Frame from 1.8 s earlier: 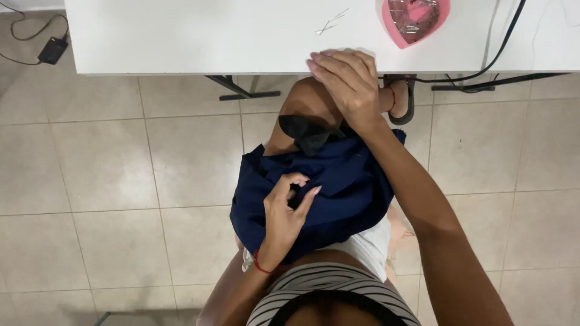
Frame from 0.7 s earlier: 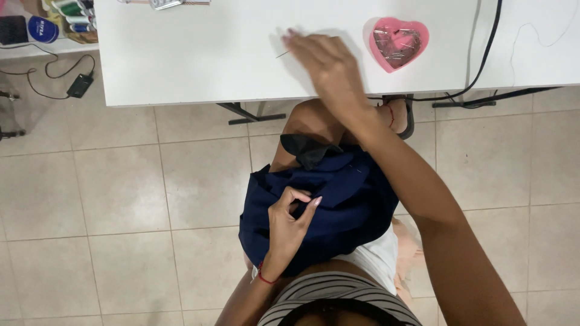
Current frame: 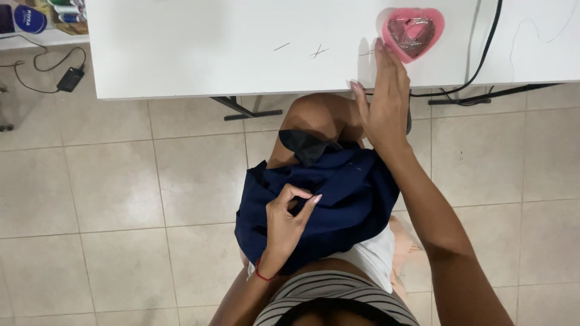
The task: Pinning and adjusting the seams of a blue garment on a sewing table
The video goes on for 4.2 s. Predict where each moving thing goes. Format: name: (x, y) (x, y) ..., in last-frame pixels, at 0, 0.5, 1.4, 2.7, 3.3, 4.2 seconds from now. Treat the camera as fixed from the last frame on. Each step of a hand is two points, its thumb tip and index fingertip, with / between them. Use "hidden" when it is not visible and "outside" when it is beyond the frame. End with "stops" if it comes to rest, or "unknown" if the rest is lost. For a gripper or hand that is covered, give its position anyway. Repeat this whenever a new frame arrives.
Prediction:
navy blue garment: (320, 203) (326, 202) (331, 194) (329, 195) (329, 207) (329, 208)
metal sewing pin: (369, 53) (352, 112) (325, 206) (323, 211) hidden hidden
left hand: (318, 197)/(311, 201) (317, 196)/(309, 199) (318, 201)/(316, 197) (322, 208)/(316, 210) (318, 208)/(307, 203) (323, 214)/(310, 208)
right hand: (356, 80)/(378, 47) (377, 81)/(381, 76) (332, 205)/(328, 202) (326, 210)/(347, 207) (327, 211)/(321, 185) (328, 241)/(321, 186)

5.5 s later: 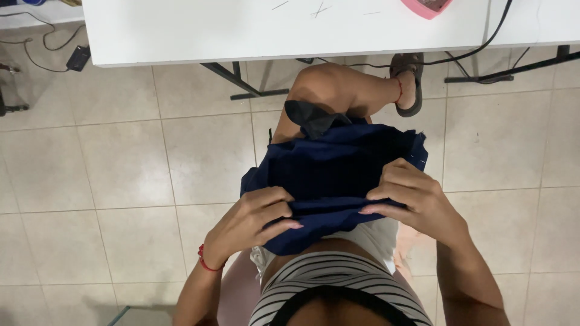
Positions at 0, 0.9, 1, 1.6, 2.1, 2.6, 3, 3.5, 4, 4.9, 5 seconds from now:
navy blue garment: (332, 185) (339, 185) (340, 186) (349, 188) (339, 182) (329, 180) (334, 181) (338, 174) (337, 177) stops
metal sewing pin: (372, 13) (372, 13) (372, 13) (372, 13) (370, 29) (368, 45) (352, 116) (324, 200) (327, 203) hidden hidden
left hand: (298, 222)/(287, 220) (315, 223)/(295, 238) (316, 222)/(295, 236) (349, 182)/(344, 185) (332, 174)/(327, 186) (322, 183)/(321, 182) (321, 187)/(321, 185) (321, 190)/(324, 187) (328, 199)/(330, 195) (329, 206)/(335, 202) (330, 205)/(339, 207)
right hand: (362, 208)/(365, 201) (368, 216)/(368, 197) (366, 214)/(366, 199) (368, 165)/(372, 162) (332, 57)/(367, 10) (363, 53)/(366, 48) (349, 112)/(355, 117) (327, 206)/(335, 189) (330, 202)/(347, 192) (326, 220)/(339, 191) (320, 214)/(326, 192)

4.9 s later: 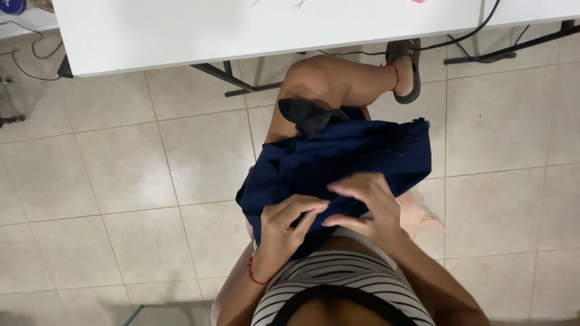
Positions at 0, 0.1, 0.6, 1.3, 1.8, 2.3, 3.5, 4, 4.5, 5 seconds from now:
navy blue garment: (330, 176) (327, 175) (328, 191) (335, 197) (328, 199) (343, 196) (336, 198) (345, 198) (348, 195) (348, 194)
left hand: (324, 205)/(330, 201) (325, 205)/(334, 207) (286, 229)/(288, 227) (289, 223)/(278, 220) (284, 258)/(275, 259) (286, 220)/(266, 204) (301, 218)/(288, 208) (340, 190)/(323, 184) (343, 193)/(326, 187) (343, 209)/(324, 210)
right hand: (323, 220)/(334, 189) (315, 214)/(320, 191) (344, 235)/(346, 230) (370, 238)/(370, 234) (406, 175)/(411, 164) (438, 210)/(444, 190) (388, 172)/(387, 162) (398, 175)/(398, 165) (403, 182)/(403, 172) (401, 178)/(401, 167)

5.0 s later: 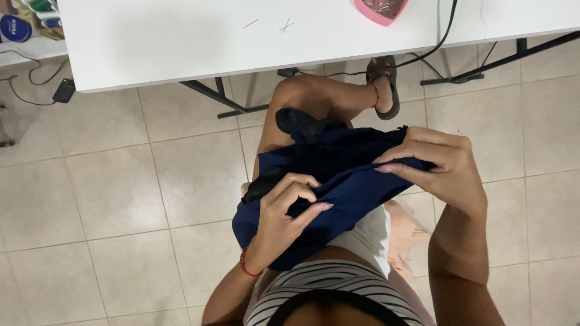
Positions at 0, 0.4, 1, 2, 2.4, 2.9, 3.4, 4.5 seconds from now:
navy blue garment: (333, 188) (333, 191) (318, 191) (310, 178) (311, 180) (307, 176) (309, 182) (319, 176)
metal sewing pin: hidden hidden hidden (274, 49) (285, 52) (297, 57) (306, 152) (301, 185)
left hand: (330, 204)/(312, 205) (326, 192)/(313, 194) (303, 172)/(300, 171) (299, 173)/(300, 173) (296, 170)/(294, 170) (293, 169)/(291, 170) (294, 171)/(292, 169) (295, 176)/(291, 172)
right hand: (379, 170)/(378, 160) (381, 174)/(381, 165) (334, 136)/(334, 132) (277, 59)/(274, 58) (294, 29)/(290, 25) (312, 28)/(311, 25) (308, 155)/(313, 151) (306, 185)/(307, 182)

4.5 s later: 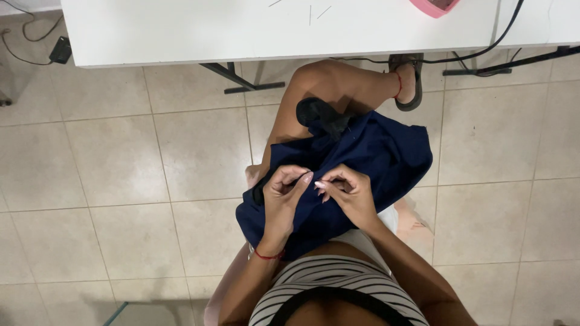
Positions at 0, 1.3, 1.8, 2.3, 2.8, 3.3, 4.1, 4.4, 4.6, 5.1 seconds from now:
navy blue garment: (335, 177) (325, 184) (327, 177) (330, 178) (329, 178) (327, 179) (329, 178) (338, 178) stops
metal sewing pin: (324, 13) hidden (304, 198) (296, 211) (294, 211) (287, 212) (292, 209) (297, 213) (297, 213) hidden
left hand: (310, 176)/(306, 171) (306, 198)/(299, 196) (300, 209)/(292, 201) (293, 208)/(292, 206) (298, 218)/(285, 208) (298, 220)/(287, 206) (286, 213)/(286, 210) (292, 217)/(294, 212) (294, 215)/(295, 209) (293, 210)/(293, 208)
right hand: (320, 184)/(322, 181) (312, 45)/(320, 45) (304, 199)/(309, 196) (302, 209)/(303, 210) (301, 210)/(301, 211) (297, 210)/(295, 214) (302, 211)/(303, 213) (299, 213)/(308, 216) (299, 212)/(307, 216) (300, 222)/(306, 218)

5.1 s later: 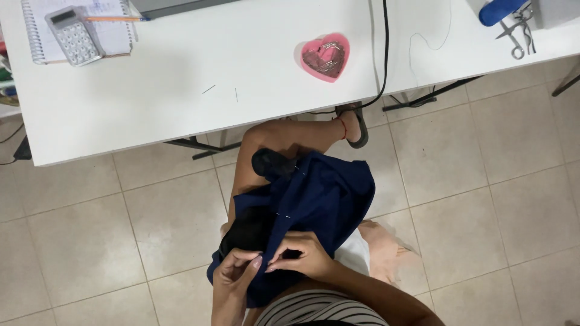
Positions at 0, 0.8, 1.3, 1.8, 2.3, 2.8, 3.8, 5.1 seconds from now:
navy blue garment: (297, 222) (293, 216) (281, 229) (279, 233) (277, 235) (282, 234) (282, 225) (290, 213)
metal sewing pin: (236, 94) (236, 94) hidden hidden hidden hidden hidden (256, 269)
left hand: (260, 260)/(260, 257) (265, 268)/(251, 255) (252, 272)/(240, 267) (245, 270)/(231, 272) (251, 276)/(240, 277) (253, 283)/(243, 289) (277, 253)/(273, 260) (252, 268)/(250, 262)
right hand: (267, 270)/(272, 264) (268, 261)/(274, 252) (277, 265)/(284, 258) (279, 261)/(283, 257) (280, 261)/(285, 256) (286, 261)/(292, 253) (237, 135)/(227, 91) (264, 271)/(259, 269)

